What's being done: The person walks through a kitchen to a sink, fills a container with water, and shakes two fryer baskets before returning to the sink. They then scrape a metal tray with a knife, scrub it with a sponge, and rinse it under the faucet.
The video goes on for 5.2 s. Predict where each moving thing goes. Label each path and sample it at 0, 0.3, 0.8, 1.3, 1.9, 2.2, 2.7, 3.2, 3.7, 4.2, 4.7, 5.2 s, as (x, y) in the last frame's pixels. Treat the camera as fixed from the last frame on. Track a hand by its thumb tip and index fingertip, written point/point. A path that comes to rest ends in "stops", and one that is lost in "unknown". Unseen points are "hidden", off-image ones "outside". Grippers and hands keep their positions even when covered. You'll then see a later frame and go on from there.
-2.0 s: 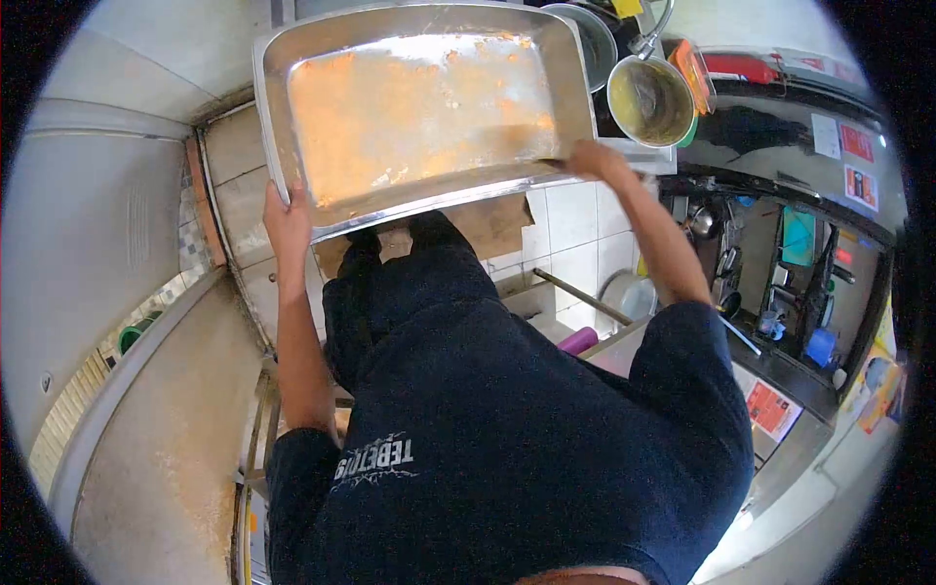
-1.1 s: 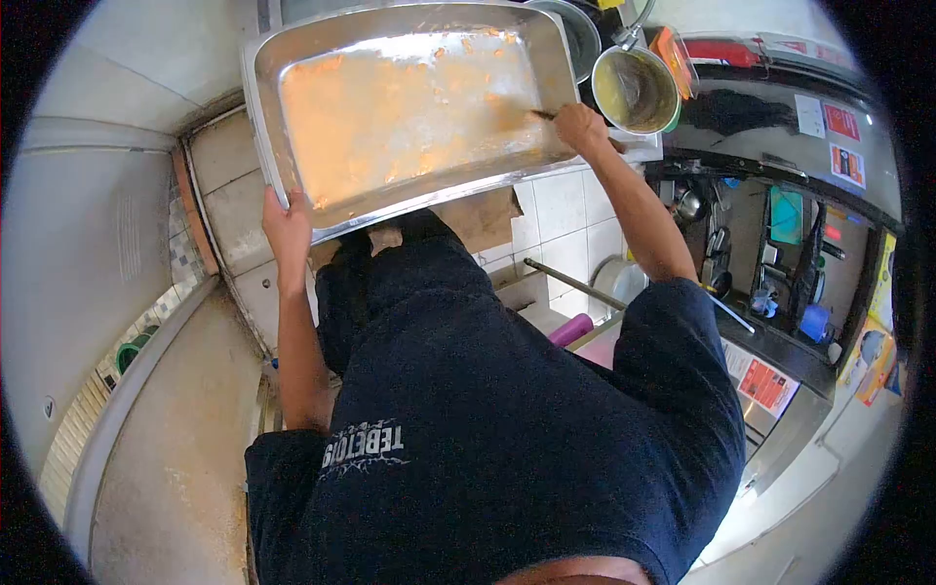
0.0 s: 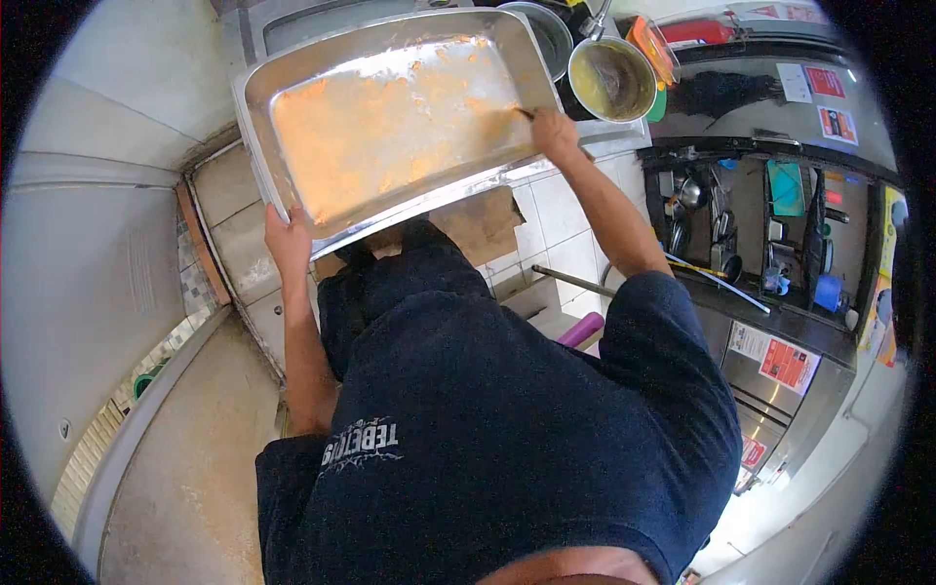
large rectangular steel tray: (398, 126) (400, 124) (400, 123) (402, 123) (410, 112) (408, 113) (402, 119) (410, 119) (416, 101) (421, 112) (490, 137) (508, 151)
kitchen knife with wooden handle: (551, 130) (549, 132) (524, 145) (530, 140) (456, 81) (475, 85) (495, 85) (454, 88) (471, 83) (533, 128) (573, 108) (556, 131)
left hand: (295, 205)/(287, 200) (295, 205)/(286, 200) (293, 203)/(285, 200) (295, 203)/(287, 200) (301, 206)/(288, 196) (299, 206)/(289, 197) (300, 206)/(290, 200) (299, 204)/(290, 201) (312, 204)/(305, 196) (371, 241)/(364, 233) (375, 221)/(363, 217) (457, 222)/(447, 217)
right hand: (538, 121)/(540, 125) (538, 124)/(539, 129) (526, 133)/(528, 135) (519, 134)/(525, 135) (453, 90)/(455, 89) (463, 94)/(466, 92) (482, 91)/(488, 88) (456, 98)/(459, 98) (466, 86)/(473, 90) (519, 128)/(541, 134) (565, 115)/(563, 100) (555, 137)/(556, 130)

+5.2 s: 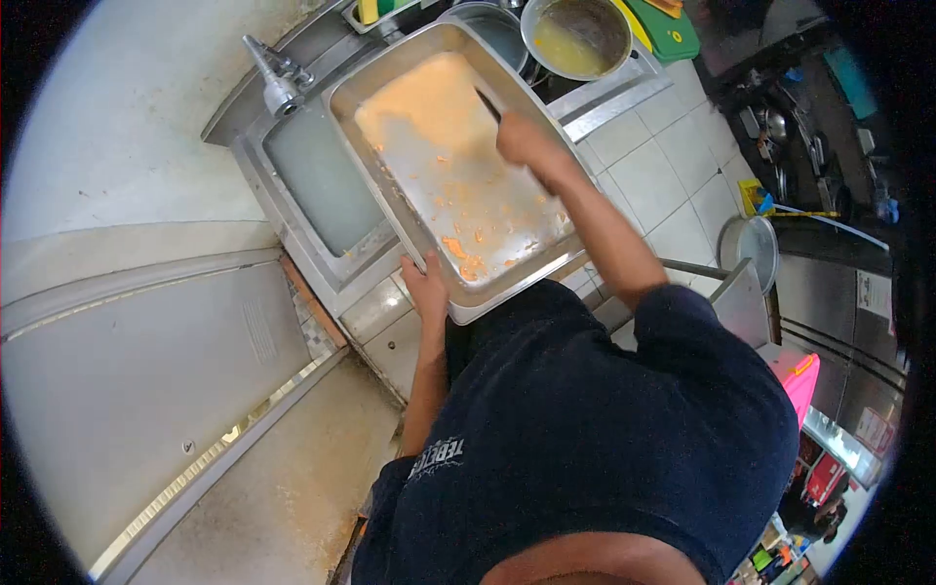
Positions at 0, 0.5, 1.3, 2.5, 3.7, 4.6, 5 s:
kitchen knife with wooden handle: (505, 126) (508, 145) (451, 148) (458, 152) (514, 171) (432, 142) (463, 135)
left hand: (430, 254)/(423, 251) (450, 246)/(439, 237) (443, 247)/(432, 239) stops
right hand: (503, 133)/(507, 124) (506, 158)/(510, 158) (459, 147)/(463, 148) (467, 155)/(470, 154) (520, 182)/(524, 178) (439, 149)/(443, 149) (471, 137)/(475, 136)

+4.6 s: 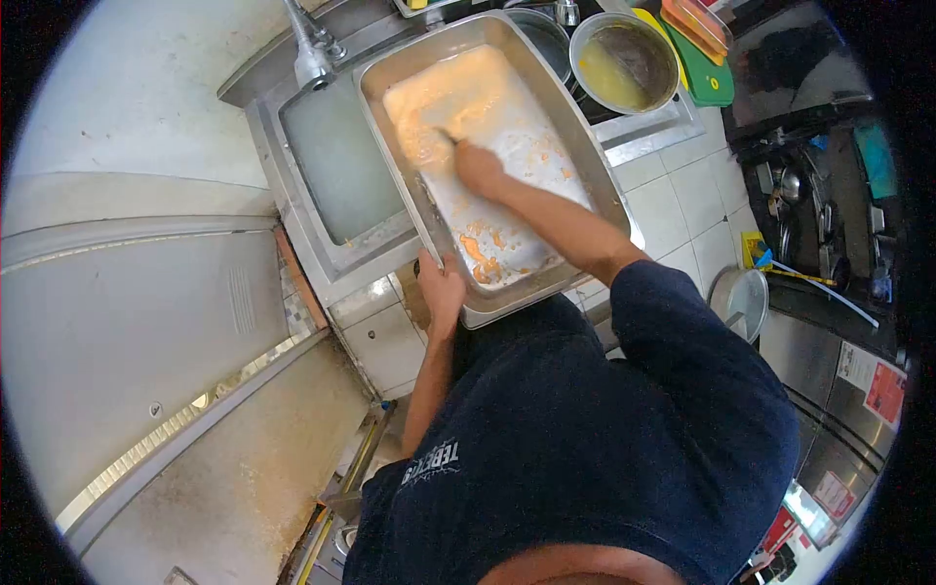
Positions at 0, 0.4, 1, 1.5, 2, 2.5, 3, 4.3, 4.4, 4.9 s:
large rectangular steel tray: (490, 167) (490, 168) (484, 168) (483, 168) (488, 172) (480, 172) (390, 216) (382, 194) (380, 192) (365, 200)
kitchen knife with wooden handle: (458, 145) (490, 144) (439, 114) (497, 80) (467, 168) (573, 120) (491, 160) (461, 167) (462, 162) (450, 181)
left hand: (448, 256)/(439, 249) (450, 255)/(441, 248) (450, 257)/(438, 252) (448, 258)/(438, 254) (449, 256)/(438, 252) (425, 261)/(417, 243) (287, 283)/(286, 265) (308, 256)/(296, 250) (312, 260)/(302, 255) (251, 260)/(255, 259)
right hand: (463, 154)/(467, 154) (498, 147)/(502, 147) (436, 116)/(440, 119) (489, 92)/(493, 93) (475, 171)/(480, 167) (560, 144)/(576, 120) (478, 174)/(489, 166) (441, 174)/(442, 163) (443, 174)/(445, 164) (433, 180)/(442, 185)

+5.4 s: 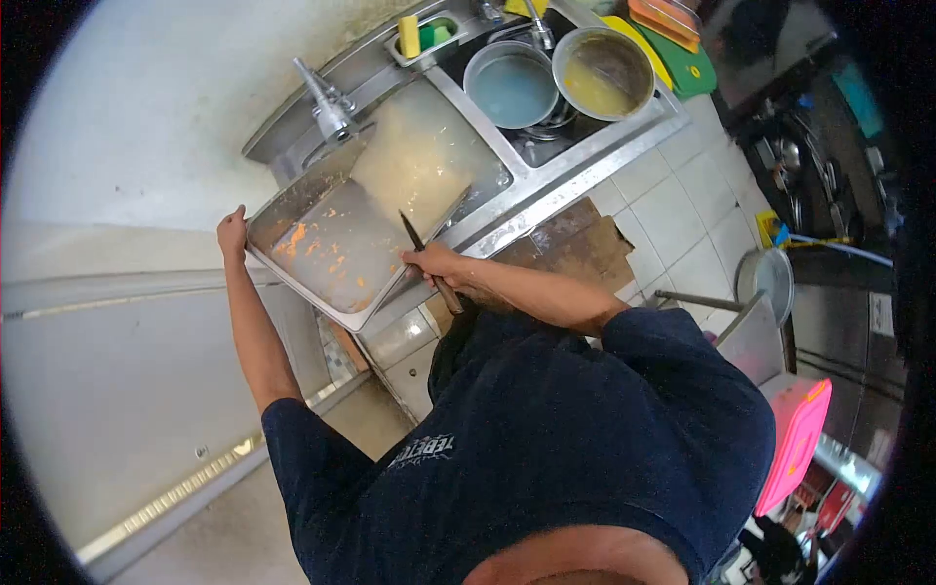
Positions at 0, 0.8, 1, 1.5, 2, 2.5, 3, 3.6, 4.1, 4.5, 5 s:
large rectangular steel tray: (363, 222) (366, 203) (366, 203) (366, 203) (366, 203) (366, 203) (368, 199) (363, 202) stops
kitchen knife with wooden handle: (426, 256) (431, 167) (405, 187) (435, 160) (363, 85) (342, 88) stops
yellow sponge: (409, 37) (409, 37) (409, 37) (409, 37) (409, 37) (406, 34) (436, 138) (334, 277) (415, 231) (344, 280) (377, 266)
left hand: (242, 206)/(243, 212) (383, 180)/(386, 189) (408, 161)/(418, 170) (396, 182)/(397, 186) (398, 172)/(400, 179) (272, 256)/(261, 266) (289, 244)/(291, 258) stops
right hand: (402, 255)/(414, 270) (430, 186)/(429, 193) (410, 197)/(412, 203) (437, 171)/(441, 168) (371, 85)/(368, 83) (391, 34)/(418, 8) (435, 120)/(439, 114) (343, 281)/(336, 273) (408, 231)/(418, 227) (351, 274)/(359, 269) (360, 270)/(365, 262)

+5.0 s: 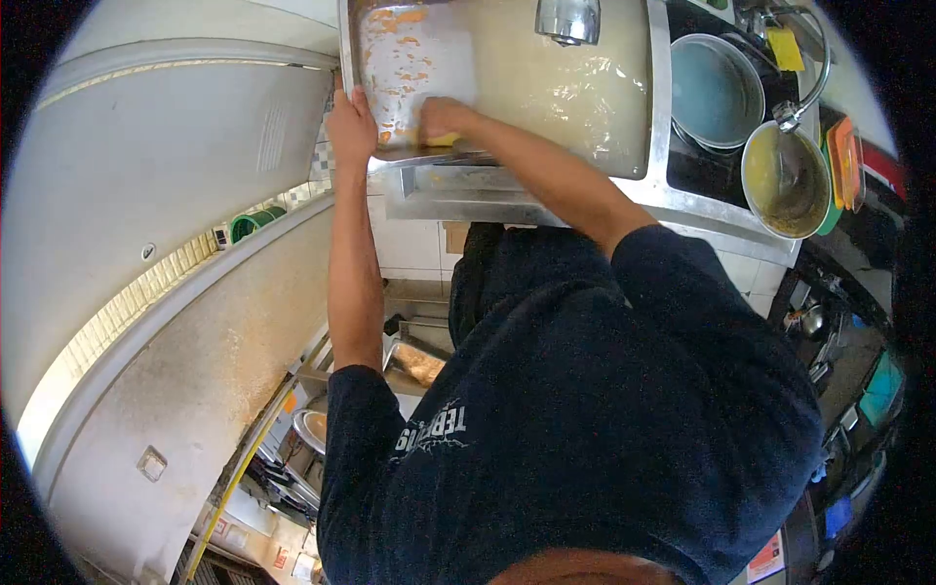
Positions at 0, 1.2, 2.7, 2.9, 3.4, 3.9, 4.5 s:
yellow sponge: (440, 137) (378, 80) outside outside (538, 6) (614, 29) (614, 29)
right hand: (422, 139)/(432, 129) (376, 89)/(369, 77) (404, 6)/outside (466, 7)/(468, 1) (549, 46)/(551, 43) outside outside

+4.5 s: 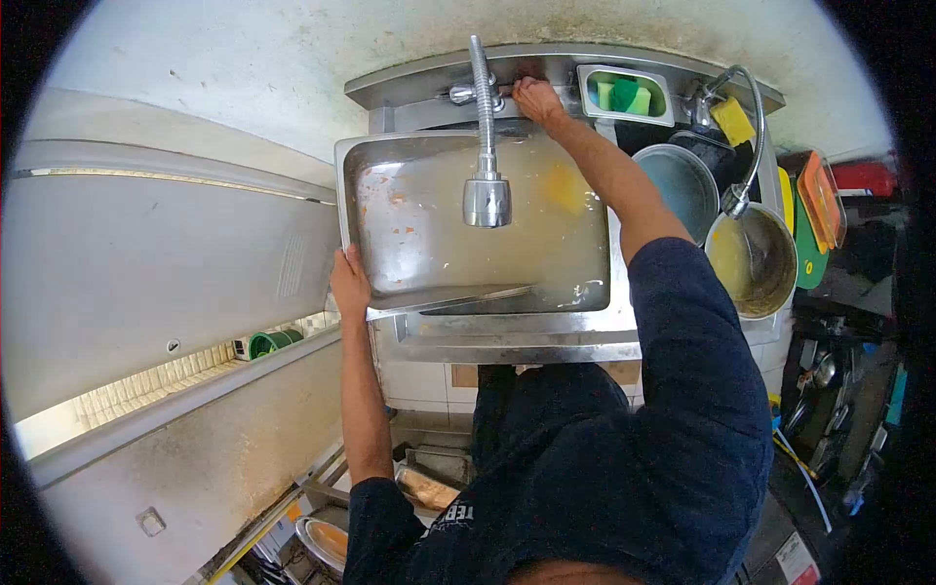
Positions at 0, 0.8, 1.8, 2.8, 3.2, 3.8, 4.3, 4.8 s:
kitchen knife with wooden handle: (500, 91) (509, 221) (452, 204) (442, 228) (433, 211) (422, 194) (420, 180) (413, 187)
right hand: (518, 96)/(524, 92) (502, 217)/(513, 215) (465, 211)/(458, 205) (455, 222)/(456, 219) (444, 204)/(444, 203) (430, 192)/(431, 191) (424, 186)/(425, 182) (422, 186)/(426, 184)

